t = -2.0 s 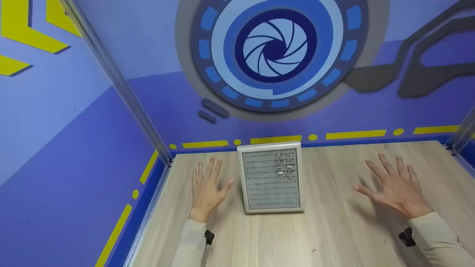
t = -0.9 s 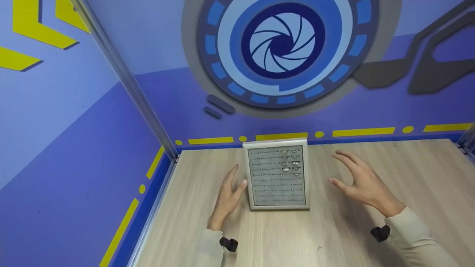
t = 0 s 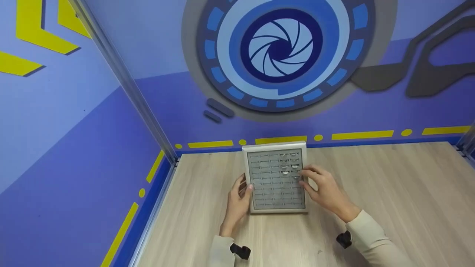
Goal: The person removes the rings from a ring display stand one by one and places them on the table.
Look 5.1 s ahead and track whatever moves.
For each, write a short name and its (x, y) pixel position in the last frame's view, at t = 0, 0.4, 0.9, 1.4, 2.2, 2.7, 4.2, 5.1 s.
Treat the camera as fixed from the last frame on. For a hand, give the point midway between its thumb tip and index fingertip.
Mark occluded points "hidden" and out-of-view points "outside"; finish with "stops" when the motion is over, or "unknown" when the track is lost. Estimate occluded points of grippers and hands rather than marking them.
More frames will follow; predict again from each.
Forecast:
thin silver ring: (295, 178) (296, 177) (295, 177) (298, 177) (311, 182) (319, 186) (324, 202) hidden
right hand: (302, 181) (298, 181) (298, 180) (299, 181) (315, 186) (323, 192) (328, 206) (311, 183)

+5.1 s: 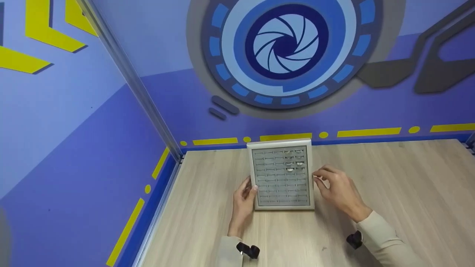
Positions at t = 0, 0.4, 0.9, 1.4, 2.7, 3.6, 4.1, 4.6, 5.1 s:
dark metal ring: (301, 169) (301, 169) (299, 169) (299, 169) (309, 171) (327, 179) (335, 187) (337, 194) (337, 198)
right hand: (316, 180) (307, 175) (302, 173) (303, 173) (313, 177) (330, 185) (338, 194) (341, 200) (341, 202)

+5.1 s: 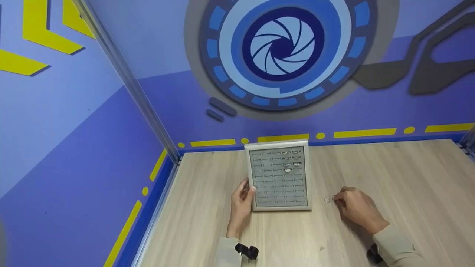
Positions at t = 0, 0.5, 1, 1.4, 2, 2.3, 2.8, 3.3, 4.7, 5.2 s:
wide silver ring: (297, 164) (297, 164) (297, 164) (297, 164) (297, 164) (296, 164) (296, 163) (296, 164) (307, 166) (320, 174)
right hand: (339, 202) (338, 203) (333, 195) (319, 182) (303, 171) (297, 168) (298, 167) (299, 168) (311, 172) (324, 181)

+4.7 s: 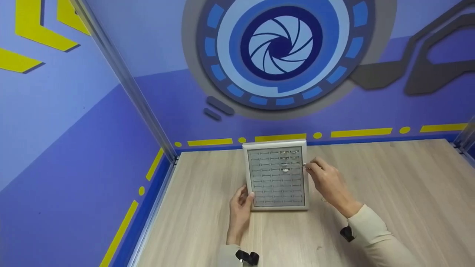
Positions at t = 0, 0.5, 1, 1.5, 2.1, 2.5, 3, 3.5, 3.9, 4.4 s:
wide silver ring: (305, 165) (318, 173) (329, 182) (337, 189) (339, 196) (339, 197) (339, 197) (340, 197) hidden hidden
right hand: (309, 171) (321, 180) (333, 189) (340, 195) (343, 200) (343, 201) (343, 201) (341, 196) (332, 185) (315, 172)

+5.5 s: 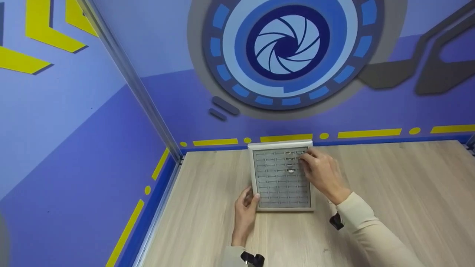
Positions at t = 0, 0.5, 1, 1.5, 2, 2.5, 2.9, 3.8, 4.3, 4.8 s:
slim metal ring: (300, 158) (301, 158) (302, 159) (305, 160) (314, 166) (321, 177) (325, 186) (332, 207) stops
right hand: (303, 162) (303, 163) (303, 165) (308, 165) (317, 173) (325, 183) (330, 193) (335, 212) stops

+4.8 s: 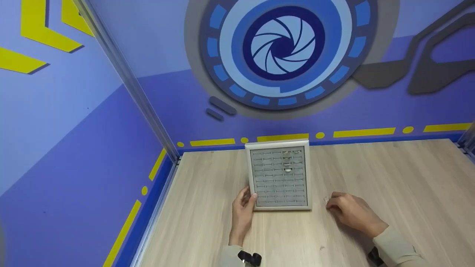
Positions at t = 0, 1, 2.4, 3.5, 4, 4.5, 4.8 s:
small silver ring: (297, 152) (297, 152) (297, 152) (304, 159) (310, 168) (318, 179) (324, 185)
right hand: (331, 211) (312, 169) (299, 156) (306, 165) (314, 174) (322, 184) (327, 191)

